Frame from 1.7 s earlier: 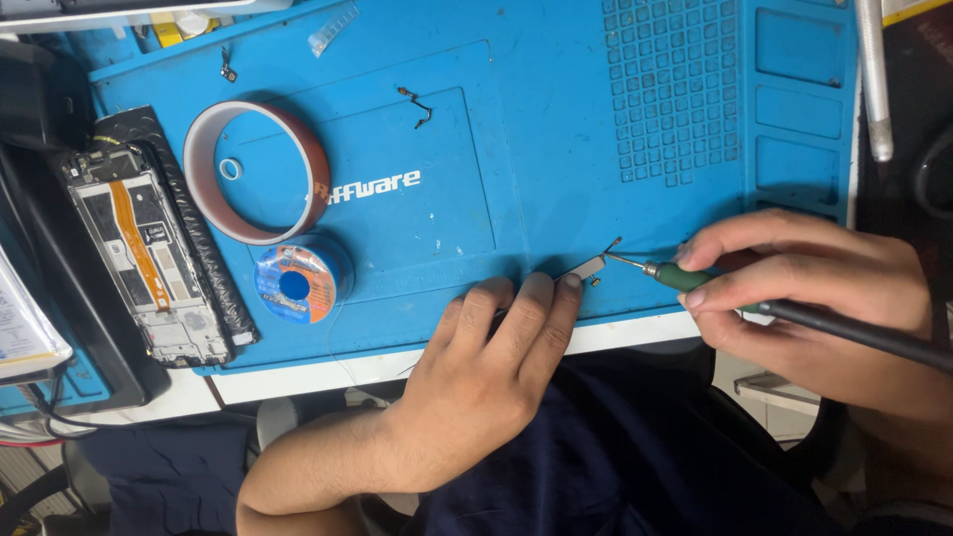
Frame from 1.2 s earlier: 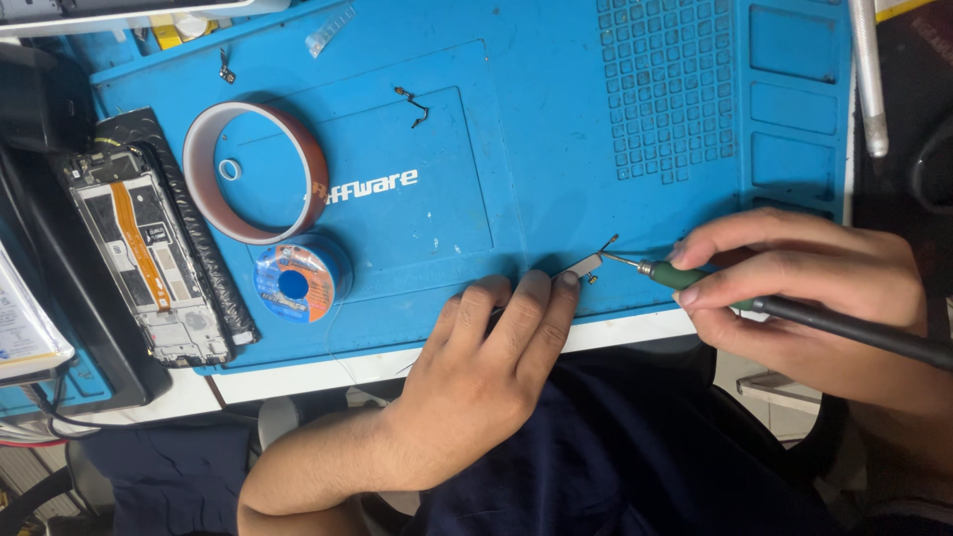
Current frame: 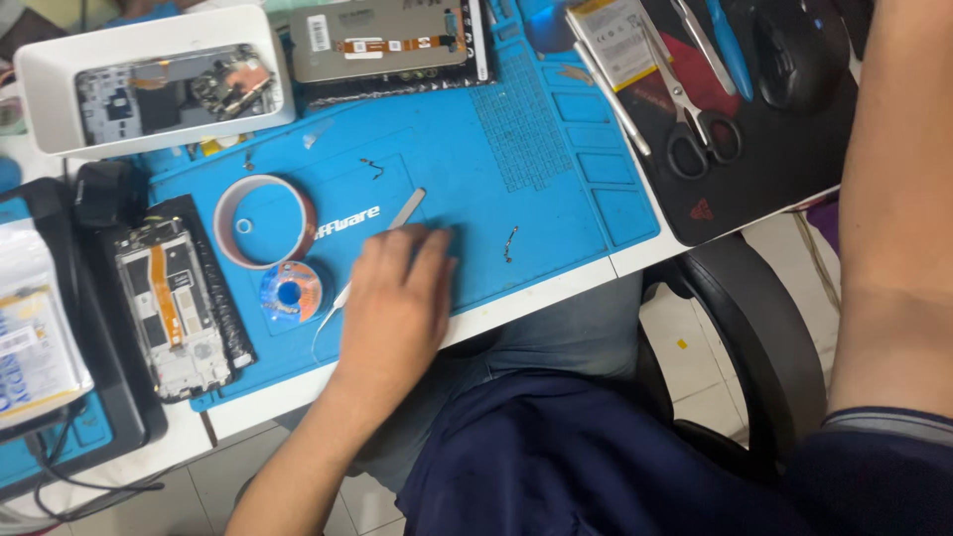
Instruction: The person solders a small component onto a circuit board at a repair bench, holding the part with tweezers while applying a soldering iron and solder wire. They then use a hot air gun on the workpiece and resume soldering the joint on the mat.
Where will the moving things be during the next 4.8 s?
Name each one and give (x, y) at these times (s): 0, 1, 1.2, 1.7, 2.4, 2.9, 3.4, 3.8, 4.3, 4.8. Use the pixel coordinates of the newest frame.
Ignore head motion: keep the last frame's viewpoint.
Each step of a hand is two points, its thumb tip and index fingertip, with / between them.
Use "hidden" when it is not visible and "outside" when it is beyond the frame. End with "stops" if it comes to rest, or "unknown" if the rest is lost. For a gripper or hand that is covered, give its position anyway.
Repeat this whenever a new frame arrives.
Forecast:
long silver tweezers: (372, 253) (352, 268) stops
small black flex cable: (509, 244) (515, 239) (521, 230) (522, 300) (489, 301) stops
roll of amber tape: (264, 222) (264, 222) (264, 222) (264, 222) (264, 222) (264, 222) (264, 222) (264, 222) (264, 222) (286, 200)
left hand: (443, 271)/(441, 233) (453, 334)/(463, 291) (378, 321)/(401, 273) (453, 331)/(458, 297) (450, 325)/(456, 297) (461, 338)/(467, 312) (457, 341)/(468, 307) (459, 342)/(468, 307) (206, 319)/(178, 295) (327, 230)/(234, 135)

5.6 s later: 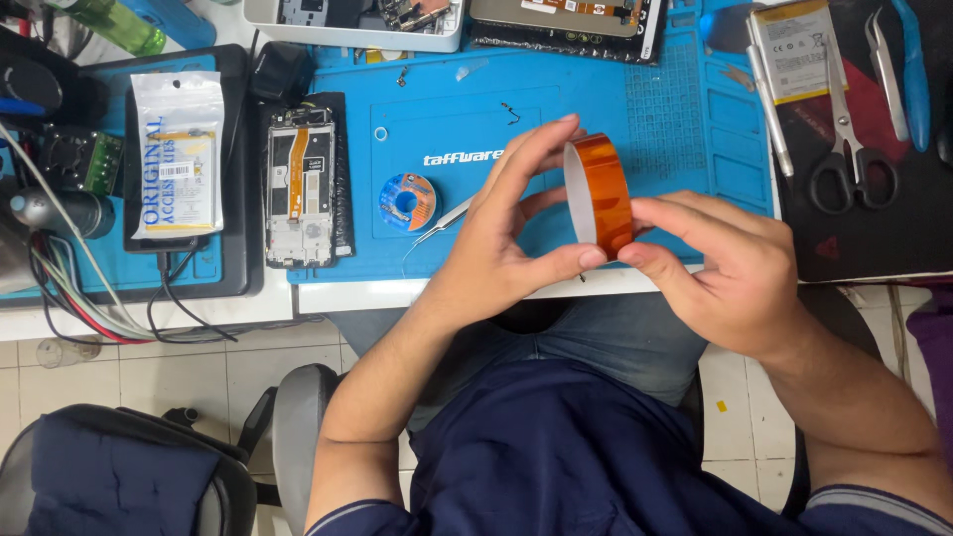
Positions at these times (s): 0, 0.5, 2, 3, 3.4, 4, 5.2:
roll of amber tape: (599, 197) (591, 185) (618, 240) (637, 213) (633, 220) (634, 223) hidden
small strip of yellow tape: hidden hidden (665, 180) (672, 141) (676, 147) (676, 159) (634, 234)
black-handled scissors: (846, 141) (846, 141) (846, 141) (850, 138) (853, 232) (794, 237) (819, 173)
left hand: (606, 268)/(566, 127) (612, 254)/(570, 138) (645, 216)/(648, 183) (647, 237)/(700, 161) (642, 241)/(698, 168) (641, 251)/(701, 179) (582, 306)/(606, 264)
right hand: (623, 249)/(639, 201) (631, 229)/(643, 189) (690, 164)/(691, 165) (857, 197)/(885, 143) (877, 270)/(852, 205) (833, 270)/(785, 223) (650, 228)/(655, 197)

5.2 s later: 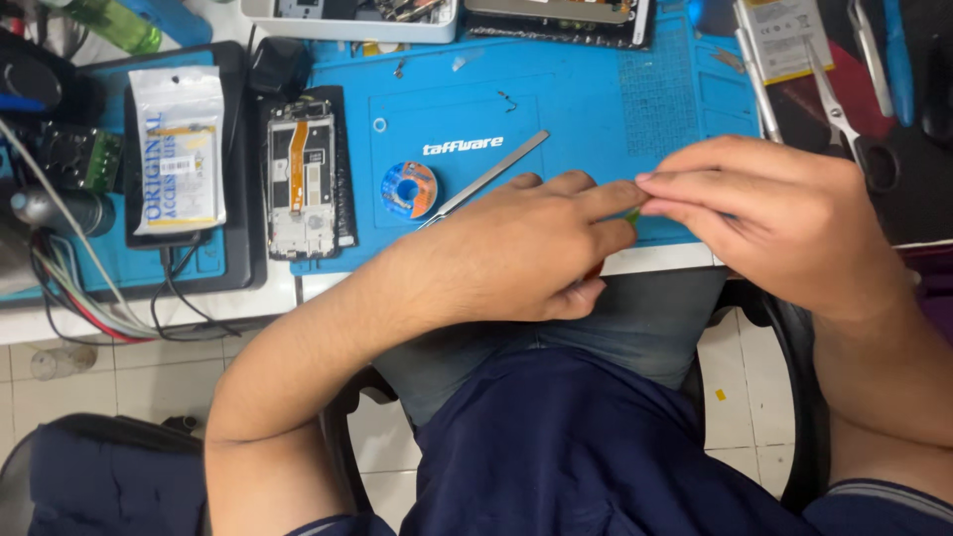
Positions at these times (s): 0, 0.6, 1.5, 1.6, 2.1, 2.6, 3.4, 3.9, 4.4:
small black flex cable: (582, 258) (582, 258) (580, 250) (578, 255) (576, 288) hidden hidden hidden hidden
small strip of yellow tape: (633, 214) (633, 246) (604, 276) (598, 279) (608, 271) (607, 271) (613, 266) (616, 258) (622, 259)
blue silicone work mat: (518, 141) (518, 141) (528, 143) (527, 144) (527, 147) (530, 148) (535, 160) (539, 157) (539, 147)
left hand: (584, 289)/(606, 247) (424, 111)/(438, 72) (530, 276)/(550, 239) (527, 281)/(550, 241) (565, 297)/(557, 266) (555, 285)/(566, 266) (575, 242)/(578, 206) (581, 244)/(586, 207) (590, 310)/(595, 293)
right hand: (649, 207)/(653, 175) (642, 238)/(636, 228) (614, 267)/(618, 259) (608, 272)/(613, 265) (613, 265)/(622, 259) (615, 258)/(623, 256) (622, 246)/(628, 245) (625, 244)/(632, 240) (631, 236)/(636, 233)

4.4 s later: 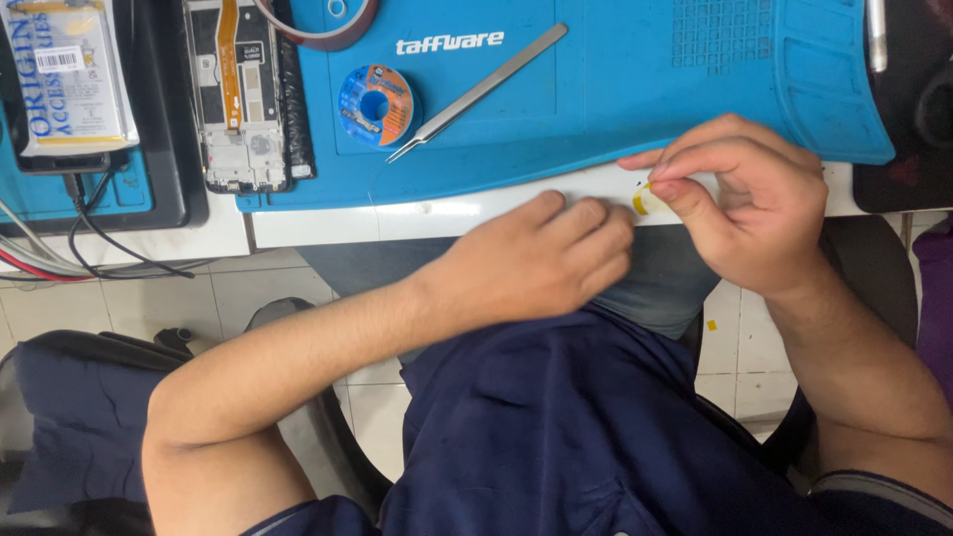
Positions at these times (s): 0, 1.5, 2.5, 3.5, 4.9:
small strip of yellow tape: (640, 201) (589, 210) (590, 202) stops
left hand: (595, 260)/(604, 241) (585, 251)/(551, 211) (579, 212)/(565, 198) (570, 235)/(592, 211) (538, 245)/(580, 215)
right hand: (655, 173)/(663, 170) (600, 203)/(625, 189) (603, 210)/(633, 187) (607, 209)/(628, 196) (691, 472)/(677, 463)

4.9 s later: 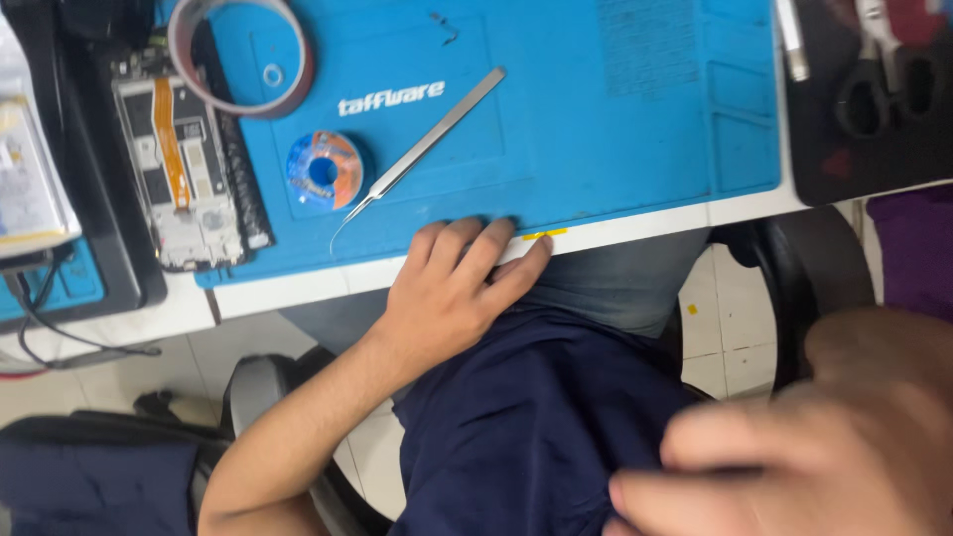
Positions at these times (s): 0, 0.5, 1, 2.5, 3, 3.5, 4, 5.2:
small white flux bottle: hidden hidden (752, 9) (622, 232) (830, 72) outside outside hidden
silver craft knife: (789, 30) (789, 30) (789, 30) (789, 30) (789, 30) (789, 30) outside outside
left hand: (509, 274)/(545, 242) (516, 260)/(552, 232) (479, 271)/(478, 261) (479, 263)/(486, 247) (475, 258)/(481, 242) (459, 254)/(467, 228) unknown
right hand: (682, 497)/(667, 494) outside (693, 91)/(712, 51) (621, 228)/(625, 220) (764, 110)/(792, 70) unknown

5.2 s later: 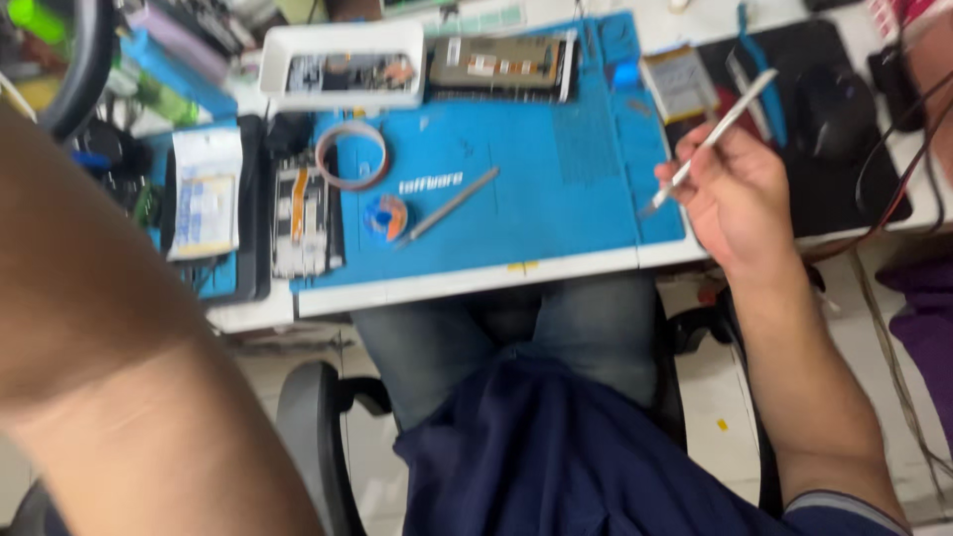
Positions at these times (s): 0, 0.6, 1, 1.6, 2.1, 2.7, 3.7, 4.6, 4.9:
silver craft knife: (710, 140) (612, 232) (603, 287) (597, 294) (603, 293) (612, 285) (604, 287) stops
black and teal hot air gun: hidden (299, 333) (328, 178) (413, 188) (365, 193) (393, 215) (403, 202) (406, 216) (414, 221)
left hand: (362, 177)/(348, 114) (194, 443)/(198, 417) (380, 179)/(354, 157) (472, 167)/(438, 169) (399, 170)/(376, 179) (413, 188)/(387, 194) (446, 181)/(412, 182) (448, 198)/(413, 194) (462, 205)/(423, 197)
right hand: (695, 152)/(696, 139) (661, 243)/(634, 242) (599, 310)/(610, 307) (588, 317)/(599, 312) (598, 322)/(609, 314) (604, 311)/(612, 306) stops

